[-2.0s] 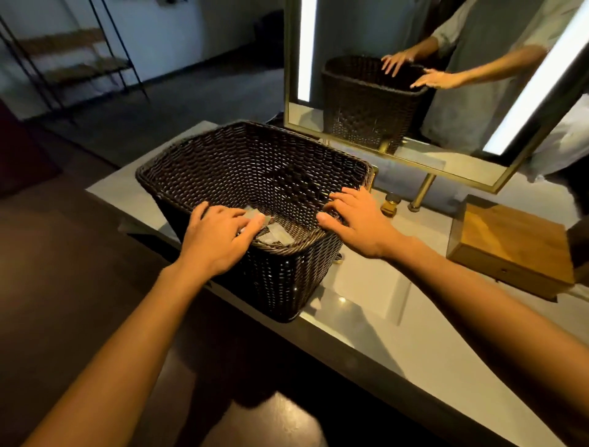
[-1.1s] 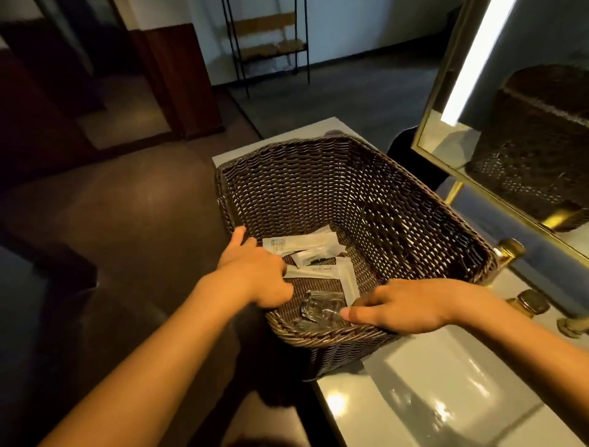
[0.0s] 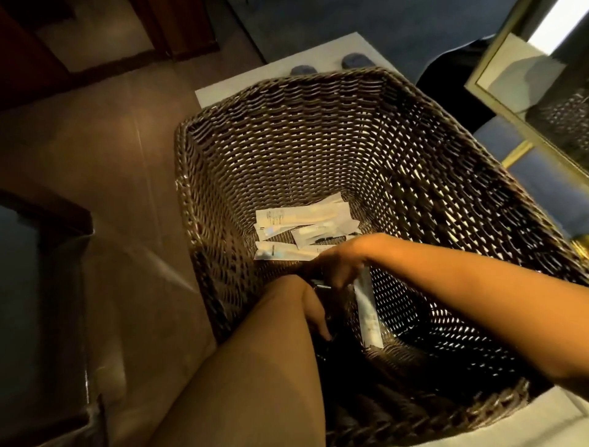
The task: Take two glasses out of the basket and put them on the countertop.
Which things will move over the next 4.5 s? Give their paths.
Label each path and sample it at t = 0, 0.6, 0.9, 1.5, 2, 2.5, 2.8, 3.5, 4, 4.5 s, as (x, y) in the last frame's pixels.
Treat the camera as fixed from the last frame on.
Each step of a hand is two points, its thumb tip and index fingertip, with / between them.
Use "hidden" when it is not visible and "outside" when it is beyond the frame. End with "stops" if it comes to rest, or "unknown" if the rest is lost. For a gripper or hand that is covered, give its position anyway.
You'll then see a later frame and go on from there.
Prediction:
clear drinking glass: (318, 339) (329, 337) (314, 319) (355, 270) (468, 326) outside hidden hidden hidden outside
clear drinking glass: (333, 293) (352, 275) (367, 264) (428, 235) outside hidden hidden hidden hidden outside
left hand: (326, 334)/(299, 321) (336, 329)/(324, 315) (322, 311)/(327, 297) (371, 272)/(387, 218) (499, 340)/(510, 226) unknown
right hand: (342, 296)/(320, 282) (359, 283)/(339, 268) (363, 270)/(339, 250) (413, 254)/(412, 191) outside unknown

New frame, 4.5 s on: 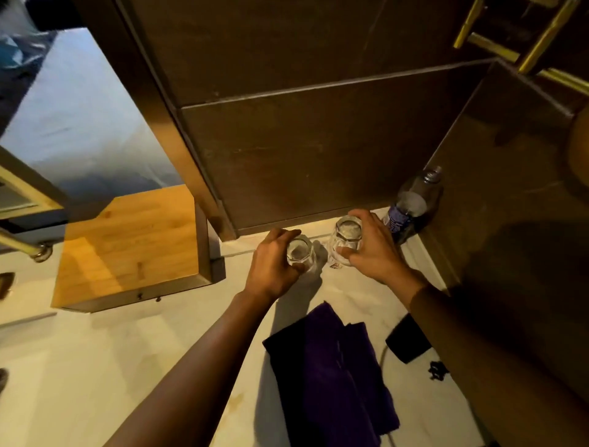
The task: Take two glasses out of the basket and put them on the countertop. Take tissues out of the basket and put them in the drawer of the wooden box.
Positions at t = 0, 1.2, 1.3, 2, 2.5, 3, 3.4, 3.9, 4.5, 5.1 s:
left hand: (309, 267)/(298, 231) (317, 270)/(303, 236) (316, 269)/(303, 235) (320, 292)/(311, 250) (287, 329)/(287, 296) outside outside outside outside unknown
right hand: (342, 254)/(348, 218) (331, 259)/(343, 223) (330, 259)/(342, 223) (339, 272)/(339, 236) (323, 296)/(327, 263) outside outside outside outside outside

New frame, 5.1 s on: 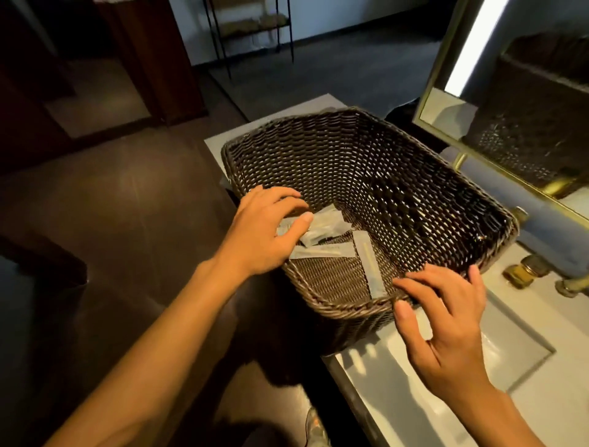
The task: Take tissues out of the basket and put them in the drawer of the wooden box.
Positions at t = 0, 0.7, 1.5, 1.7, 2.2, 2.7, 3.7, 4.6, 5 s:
bunch of white tissue packets: (324, 235) (324, 235) (324, 235) (312, 227) (317, 227) (315, 227) (313, 220) (315, 235) (328, 219)
left hand: (308, 218)/(305, 211) (303, 216)/(309, 224) (271, 203)/(284, 204) (274, 205)/(285, 209) (274, 204)/(287, 205) (273, 200)/(287, 203) (272, 202)/(286, 197) (273, 204)/(286, 200) (272, 203)/(287, 205)
right hand: (401, 299)/(396, 283) (361, 251)/(362, 252) (365, 258)/(358, 260) (354, 240)/(346, 239) (307, 265)/(296, 240) (302, 256)/(302, 254) (309, 228)/(298, 212) (306, 247)/(303, 240) (319, 228)/(315, 219)

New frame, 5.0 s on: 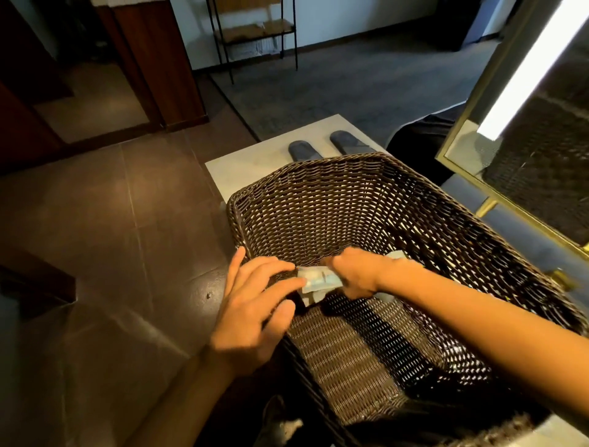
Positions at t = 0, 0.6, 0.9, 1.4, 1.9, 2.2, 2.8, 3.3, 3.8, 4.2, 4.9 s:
bunch of white tissue packets: (345, 278) hidden hidden outside hidden hidden hidden hidden hidden hidden hidden
left hand: (289, 290)/(303, 280) (293, 301)/(300, 289) (380, 388)/(375, 351) outside/(441, 415) outside outside outside outside outside outside outside
right hand: (334, 287)/(329, 273) (502, 379)/(494, 357) (495, 384)/(514, 372) (507, 386)/(523, 375) outside outside outside outside outside outside outside

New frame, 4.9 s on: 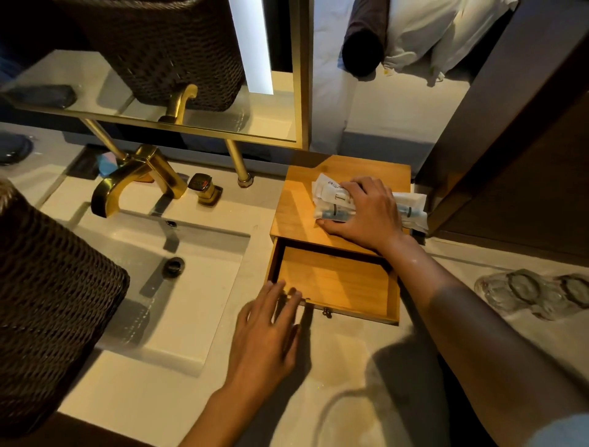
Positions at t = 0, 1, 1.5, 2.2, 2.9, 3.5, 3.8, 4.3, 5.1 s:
bunch of white tissue packets: (368, 205) (309, 280) (308, 282) (315, 278) (322, 273) (322, 280) (328, 278) (325, 274) (316, 255)
left hand: (299, 331)/(300, 290) (287, 343)/(273, 285) (318, 323)/(304, 272) (332, 309)/(313, 258) (337, 310)/(321, 255) (333, 314)/(318, 267) (338, 311)/(318, 258) (339, 310)/(319, 262) (330, 207)/(330, 178)
right hand: (321, 220)/(341, 187) (304, 286)/(301, 262) (323, 303)/(332, 273) (322, 282)/(336, 253) (324, 267)/(338, 258) (328, 298)/(341, 268) (330, 291)/(342, 264) (325, 284)/(343, 257) (323, 312)/(321, 313)

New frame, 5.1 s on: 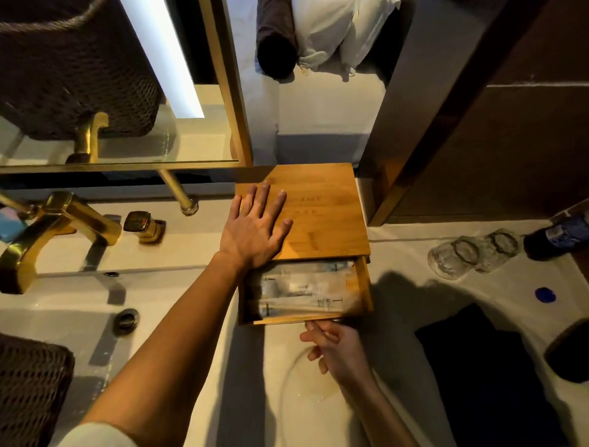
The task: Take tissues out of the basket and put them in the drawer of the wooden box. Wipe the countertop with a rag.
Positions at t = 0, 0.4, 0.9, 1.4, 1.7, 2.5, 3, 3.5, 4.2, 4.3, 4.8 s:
wooden box drawer: (306, 295) (305, 294) (305, 287) (303, 276) (304, 269) stops
dark purple rag: (488, 378) (488, 378) (488, 378) (488, 378) (488, 378) (488, 378) (507, 409) (504, 416) outside outside (357, 385)
left hand: (288, 218)/(280, 189) (288, 218)/(281, 188) (287, 217)/(282, 187) (287, 217)/(281, 187) (288, 218)/(281, 188) (288, 222)/(279, 194) (242, 382)/(235, 344) outside/(230, 418) outside/(219, 412) outside/(217, 410) outside/(212, 410)
right hand: (306, 325)/(303, 326) (304, 323)/(300, 328) (304, 309)/(298, 316) (302, 286)/(296, 290) (300, 276)/(295, 281) (306, 265)/(312, 280) (442, 356)/(450, 332) (462, 384)/(474, 343) (364, 427)/(403, 410) (364, 417)/(404, 406) (338, 341)/(376, 326)

